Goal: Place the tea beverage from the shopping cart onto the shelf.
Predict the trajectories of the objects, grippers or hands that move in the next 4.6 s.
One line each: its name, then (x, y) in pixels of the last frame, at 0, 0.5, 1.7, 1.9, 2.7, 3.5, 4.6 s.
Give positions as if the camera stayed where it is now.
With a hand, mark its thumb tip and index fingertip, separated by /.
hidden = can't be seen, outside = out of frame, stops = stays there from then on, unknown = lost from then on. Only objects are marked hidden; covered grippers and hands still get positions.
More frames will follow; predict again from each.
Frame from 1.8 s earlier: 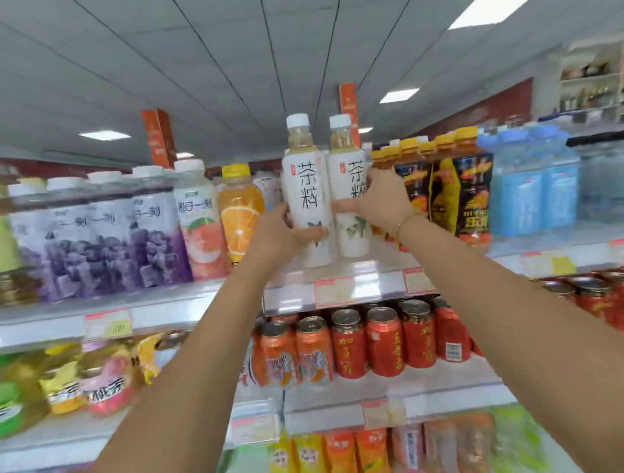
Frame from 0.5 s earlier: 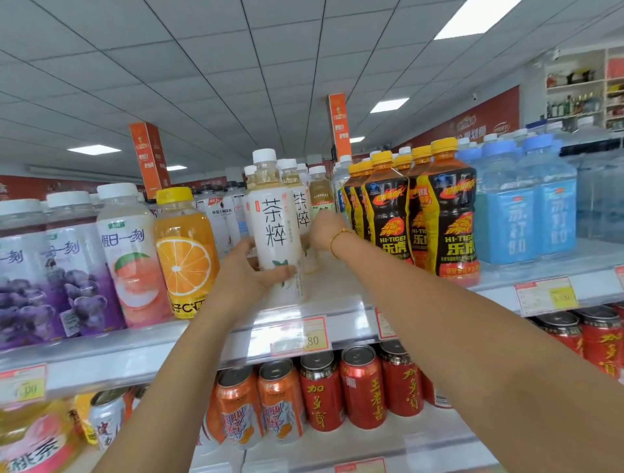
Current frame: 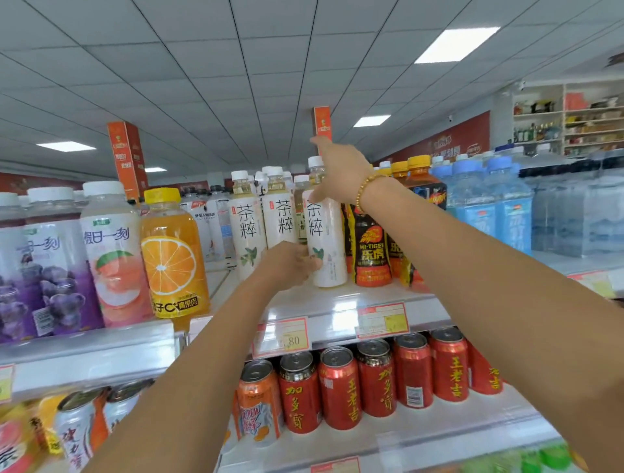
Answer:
left hand: (324, 259)/(318, 265) (292, 258)/(275, 257) (314, 237)/(297, 266) (415, 383)/(382, 413) outside outside outside
right hand: (307, 199)/(314, 136) (312, 213)/(307, 163) (322, 212)/(344, 225) (467, 364)/(493, 379) outside outside outside

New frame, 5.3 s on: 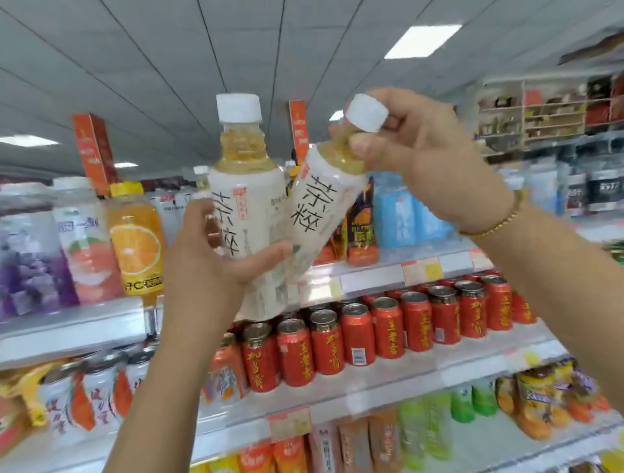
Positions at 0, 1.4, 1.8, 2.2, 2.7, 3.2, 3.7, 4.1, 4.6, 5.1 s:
white-label tea bottle: (250, 216) (229, 219) (238, 216) stops
white-label tea bottle: (322, 198) (266, 214) (271, 211) (273, 211) (268, 217) stops
left hand: (296, 245)/(237, 207) (247, 246)/(223, 256) (256, 244)/(231, 249) (259, 245)/(232, 247) (324, 280)/(302, 310) outside outside outside outside outside
right hand: (351, 149)/(343, 116) (259, 241)/(281, 229) (269, 241)/(278, 241) (274, 244)/(282, 241) (337, 260)/(362, 282) outside outside outside outside outside

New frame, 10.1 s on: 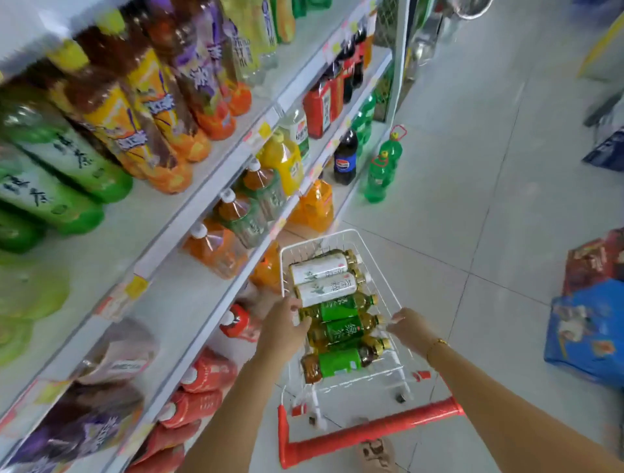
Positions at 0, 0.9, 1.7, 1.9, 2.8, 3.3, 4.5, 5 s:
white-label tea bottle: (322, 266) (321, 275) (160, 319) outside hidden hidden hidden hidden
white-label tea bottle: (329, 288) (328, 297) (270, 238) hidden hidden hidden hidden hidden
left hand: (311, 319)/(304, 307) (326, 281)/(307, 278) (197, 338)/(181, 330) outside unknown
right hand: (387, 328)/(390, 322) (325, 278)/(340, 281) (253, 236)/(285, 189) unknown

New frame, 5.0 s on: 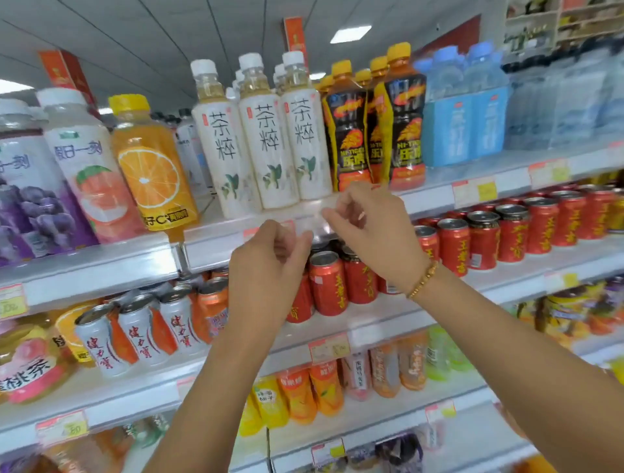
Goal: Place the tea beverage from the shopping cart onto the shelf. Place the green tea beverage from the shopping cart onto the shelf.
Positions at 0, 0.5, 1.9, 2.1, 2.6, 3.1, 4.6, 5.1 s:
left hand: (307, 230)/(294, 250) outside outside outside unknown
right hand: (326, 210)/(341, 216) outside outside outside outside outside outside outside

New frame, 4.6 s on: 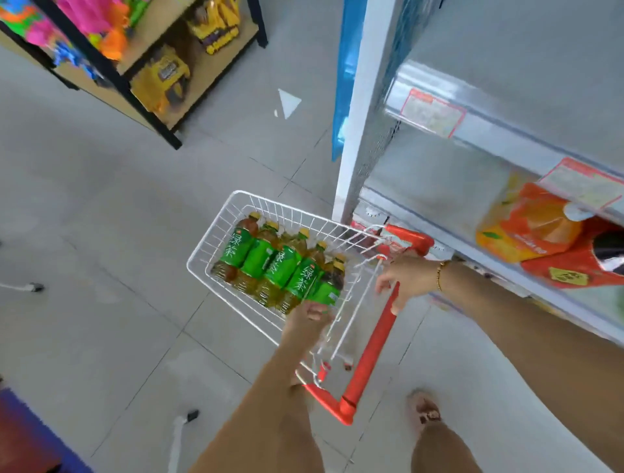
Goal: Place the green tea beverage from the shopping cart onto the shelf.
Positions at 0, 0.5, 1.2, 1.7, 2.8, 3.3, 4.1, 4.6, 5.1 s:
green tea bottle: (283, 267) (288, 258) (260, 256) (343, 202) (425, 148) (419, 163) outside outside outside
dark green tea bottle: (327, 288) (317, 301) (301, 285) (409, 224) (462, 166) (457, 177) outside outside outside
white wire shopping cart with red handle: (293, 283) (281, 271) stops
left hand: (333, 318)/(326, 311) (291, 274)/(274, 253) (271, 273)/(252, 266) (360, 221)/(336, 193) (424, 182)/(415, 151) (416, 188)/(413, 161) outside outside outside
right hand: (385, 309)/(374, 292) (330, 278)/(328, 282) (283, 287)/(306, 278) (387, 231)/(420, 195) (426, 181)/(462, 155) (430, 185)/(456, 164) outside outside outside

